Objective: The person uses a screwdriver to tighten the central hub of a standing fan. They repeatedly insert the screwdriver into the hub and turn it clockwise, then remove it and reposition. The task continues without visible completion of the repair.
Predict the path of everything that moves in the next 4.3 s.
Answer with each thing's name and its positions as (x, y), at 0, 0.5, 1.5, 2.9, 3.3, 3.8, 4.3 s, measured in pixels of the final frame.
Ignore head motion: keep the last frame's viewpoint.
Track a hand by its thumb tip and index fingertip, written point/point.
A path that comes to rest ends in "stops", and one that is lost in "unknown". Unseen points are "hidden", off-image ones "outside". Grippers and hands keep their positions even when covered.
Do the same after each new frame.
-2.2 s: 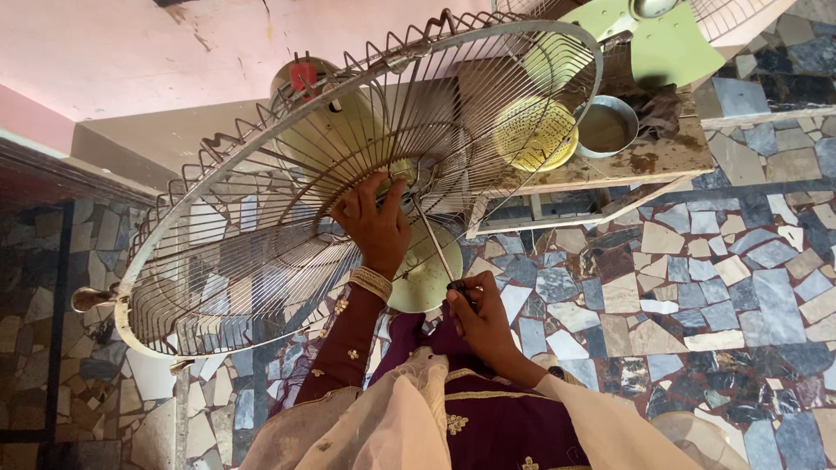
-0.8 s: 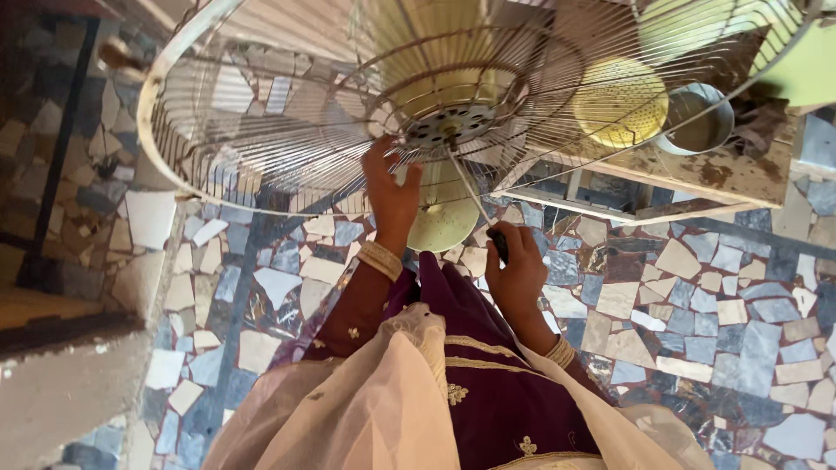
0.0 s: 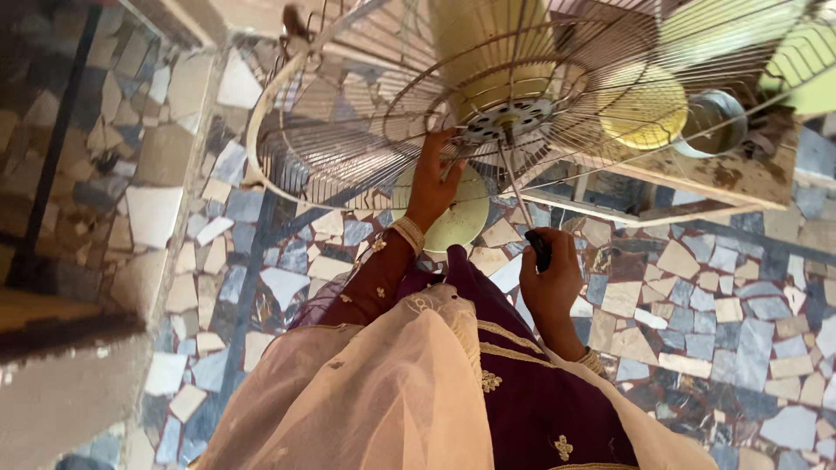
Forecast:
black-handled screwdriver: (525, 213) (545, 204) (542, 194) (554, 206) (551, 205) (555, 203) (552, 212)
left hand: (464, 161)/(455, 129) (478, 166)/(473, 125) (476, 165)/(472, 118) (479, 174)/(473, 133) stops
right hand: (531, 244)/(537, 232) (546, 239)/(554, 225) (539, 225)/(554, 220) (550, 234)/(566, 229) stops

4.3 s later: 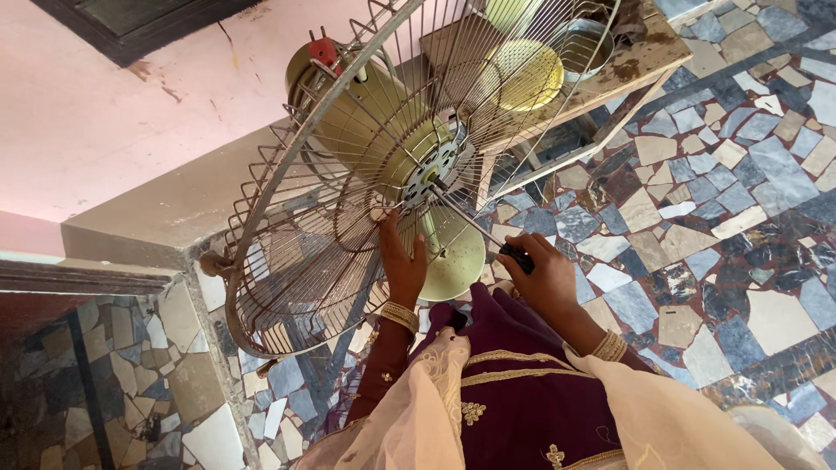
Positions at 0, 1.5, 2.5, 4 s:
right hand: (499, 255)/(510, 242) (497, 260)/(509, 246) (497, 260)/(508, 246) (493, 275)/(494, 258)

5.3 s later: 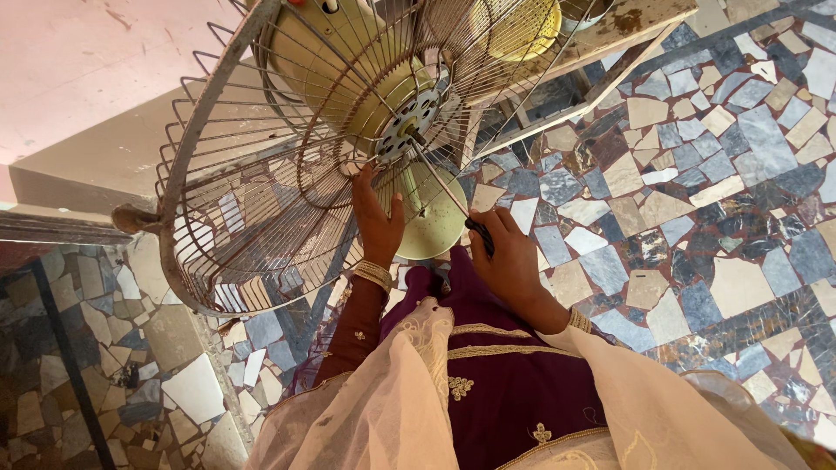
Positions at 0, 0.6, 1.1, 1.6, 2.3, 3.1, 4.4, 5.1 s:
black-handled screwdriver: (456, 202) (453, 202) (445, 218) (423, 225) stops
left hand: (396, 195)/(367, 165) (398, 196)/(369, 165) (420, 218)/(423, 214) (416, 200)/(426, 192) (422, 195)/(430, 189) (423, 197)/(430, 191) (423, 194)/(429, 188) (400, 189)/(397, 185)
right hand: (472, 231)/(472, 216) (469, 231)/(470, 214) (461, 250)/(463, 232) (447, 262)/(447, 244) (451, 253)/(447, 239) (452, 252)/(447, 239) (447, 252)/(446, 236) (444, 257)/(451, 252)

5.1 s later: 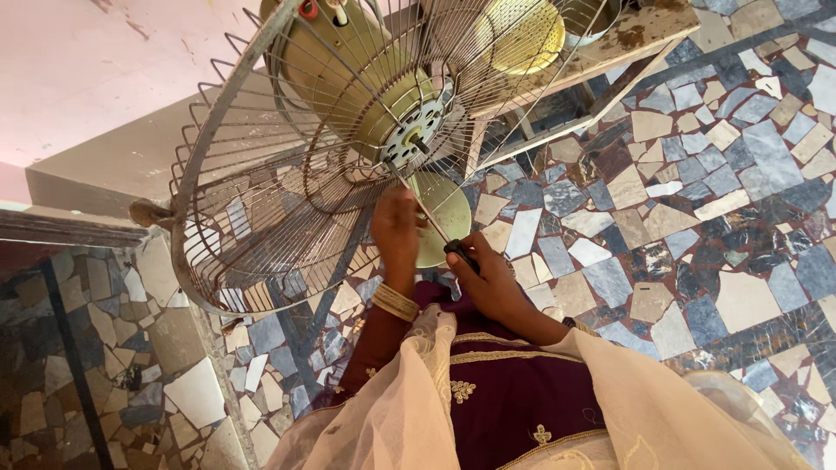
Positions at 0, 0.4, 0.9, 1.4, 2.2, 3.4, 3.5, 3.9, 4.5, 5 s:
black-handled screwdriver: (434, 223) (433, 224) (434, 218) (466, 216) (461, 236) (450, 221) (450, 219) (457, 223) stops
left hand: (406, 190)/(403, 187) (395, 180)/(357, 163) (380, 178)/(367, 163) (389, 176)/(361, 165) (445, 195)/(456, 192) (438, 187)/(446, 184) (438, 187)/(447, 184) (435, 189)/(448, 185) (401, 186)/(388, 189) (407, 180)/(396, 184)
right hand: (450, 256)/(457, 252) (449, 257)/(450, 253) (450, 254)/(447, 252) (483, 248)/(484, 222) (477, 279)/(474, 249) (471, 245)/(471, 269) stops

